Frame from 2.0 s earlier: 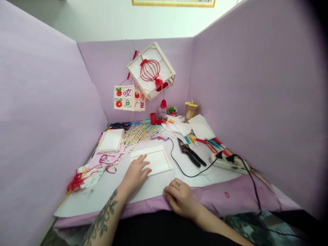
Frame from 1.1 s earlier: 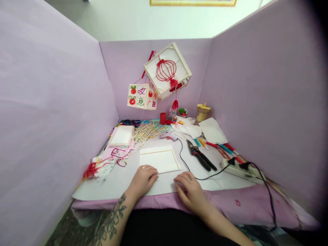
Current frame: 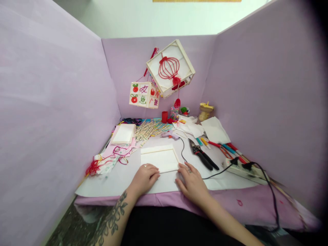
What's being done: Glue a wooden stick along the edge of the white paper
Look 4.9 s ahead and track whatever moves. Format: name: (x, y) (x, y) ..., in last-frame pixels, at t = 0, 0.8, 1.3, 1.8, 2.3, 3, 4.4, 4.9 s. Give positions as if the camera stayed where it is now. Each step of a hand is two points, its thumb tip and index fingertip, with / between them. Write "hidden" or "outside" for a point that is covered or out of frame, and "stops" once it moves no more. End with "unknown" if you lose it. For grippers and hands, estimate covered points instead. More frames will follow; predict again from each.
white paper sheet: (160, 159) (159, 163) (159, 168) (160, 167) (160, 167) (160, 170) (157, 167) (157, 167)
long wooden stick: (157, 152) (155, 154) stops
lilac hot glue gun: (172, 135) (172, 135) (172, 135) (172, 135) (172, 135) (172, 135) (172, 133) (173, 114)
left hand: (159, 175)/(161, 174) (160, 177)/(160, 179) (156, 175)/(157, 179) (160, 182)/(160, 183) (157, 177)/(158, 180) (151, 161)/(152, 159) unknown
right hand: (179, 179)/(178, 172) (179, 178)/(178, 171) (183, 164)/(181, 165) (178, 159)/(179, 157) (183, 150)/(183, 153) (178, 167)/(178, 170) (172, 136)/(175, 137) (176, 122)/(175, 120)

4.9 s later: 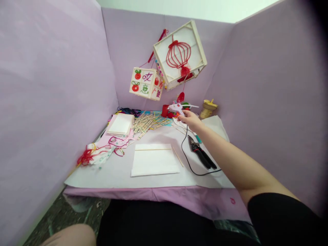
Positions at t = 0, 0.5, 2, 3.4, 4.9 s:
lilac hot glue gun: (176, 108) (167, 125) (143, 143) (154, 142) (172, 142)
right hand: (178, 116)/(177, 114) (165, 134)/(165, 132) (147, 151)/(147, 150) (158, 151)/(159, 151) (174, 150)/(176, 150)

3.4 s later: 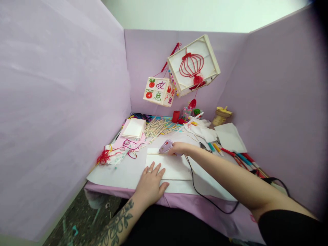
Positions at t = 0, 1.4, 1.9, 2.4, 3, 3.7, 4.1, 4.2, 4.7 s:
lilac hot glue gun: (167, 146) (183, 147) (187, 147) (191, 148) (158, 145) (155, 148) stops
right hand: (169, 156)/(170, 155) (186, 156)/(187, 155) unknown

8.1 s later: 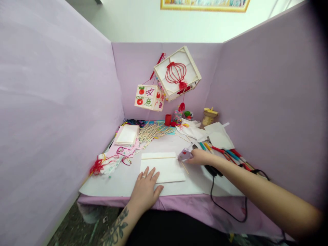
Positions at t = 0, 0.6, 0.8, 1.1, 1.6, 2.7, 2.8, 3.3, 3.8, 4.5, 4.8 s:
lilac hot glue gun: (186, 154) (174, 139) stops
left hand: (161, 186)/(159, 172) (143, 157)/(145, 155) (145, 154)/(148, 152) (148, 155)/(150, 153) (149, 156)/(151, 155) (152, 158)/(157, 154) (152, 157)/(157, 153) (152, 157)/(158, 150) (151, 157)/(158, 150) (152, 161)/(160, 152) (150, 163)/(160, 155)
right hand: (188, 162)/(191, 160) (174, 141)/(177, 143) (174, 145)/(174, 142) (173, 152)/(168, 150) (165, 154)/(161, 152) (163, 157)/(159, 155) (162, 157)/(159, 155) (162, 156)/(160, 156) (163, 158)/(160, 156) (165, 160)/(161, 160) (165, 161)/(161, 161)

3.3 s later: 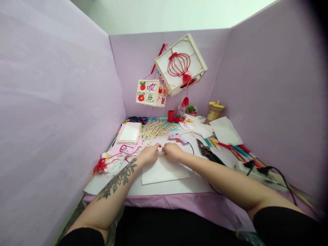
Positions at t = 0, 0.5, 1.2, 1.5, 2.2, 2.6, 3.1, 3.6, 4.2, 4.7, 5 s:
left hand: (156, 155)/(161, 148) (155, 155)/(161, 147) (155, 159)/(163, 150) (154, 161)/(164, 152) (154, 162)/(159, 160) (155, 155)/(158, 157) (151, 159)/(151, 159) (146, 159)/(148, 159) (145, 164)/(146, 158) (145, 164)/(146, 153) (145, 165)/(147, 151)
right hand: (166, 154)/(163, 153) (167, 155)/(163, 154) (169, 157)/(164, 157) (169, 158)/(165, 158) (162, 155)/(161, 156) (161, 156)/(160, 157) (161, 156)/(160, 157) (156, 156)/(156, 158) (147, 159)/(147, 159) (145, 161)/(142, 160) (144, 162)/(141, 161)

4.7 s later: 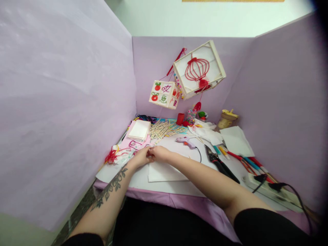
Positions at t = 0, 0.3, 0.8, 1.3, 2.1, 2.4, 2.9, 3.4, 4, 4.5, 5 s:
white paper sheet: (168, 171) (167, 171) (168, 169) (167, 171) (168, 170) (168, 169) (167, 170) (168, 170) (168, 169) (174, 170) (175, 165)
left hand: (152, 161)/(154, 151) (152, 162)/(155, 149) (162, 152)/(163, 153) (168, 155)/(170, 157) (174, 155)/(174, 156) (175, 157)/(176, 157) (179, 157)/(179, 157) (182, 157)/(182, 158) (185, 158)/(185, 158) (180, 157)/(178, 157) (179, 151)/(178, 152)
right hand: (152, 158)/(149, 157) (152, 159)/(149, 158) (172, 168)/(171, 157) (170, 174)/(172, 162) (172, 173)/(173, 164) (172, 174)/(173, 164) (173, 174)/(173, 165) (173, 174)/(174, 165) (172, 174)/(174, 165) (195, 160)/(191, 157) (190, 155)/(186, 150)

